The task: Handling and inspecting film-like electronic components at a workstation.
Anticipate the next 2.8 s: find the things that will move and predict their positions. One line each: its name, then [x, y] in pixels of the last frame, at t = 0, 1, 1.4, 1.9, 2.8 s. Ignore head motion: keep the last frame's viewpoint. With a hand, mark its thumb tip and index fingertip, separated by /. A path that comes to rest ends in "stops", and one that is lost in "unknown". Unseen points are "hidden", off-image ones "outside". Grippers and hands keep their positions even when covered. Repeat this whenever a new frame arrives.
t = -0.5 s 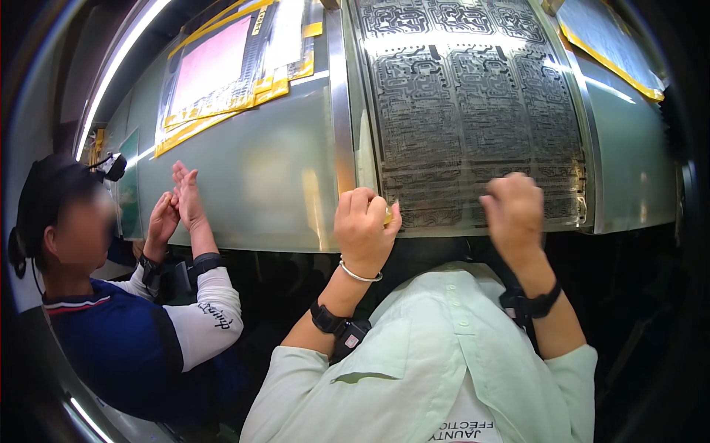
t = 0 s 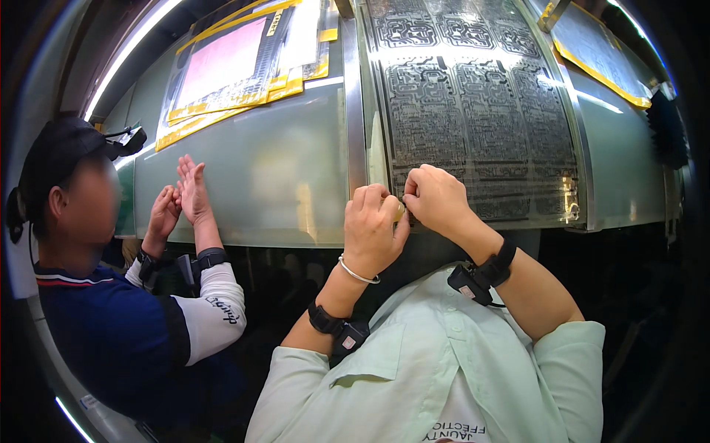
small yellowish roll of clear tape: [399, 210] [381, 227] [396, 232] [407, 232] [378, 197]
left hand: [403, 216]/[394, 210] [390, 242]/[392, 233] [404, 251]/[401, 242] [415, 253]/[412, 245] [380, 194]/[363, 206]
right hand: [412, 193]/[415, 193] [424, 199]/[414, 204] [423, 198]/[416, 217] [430, 220]/[429, 225] [577, 182]/[579, 187]

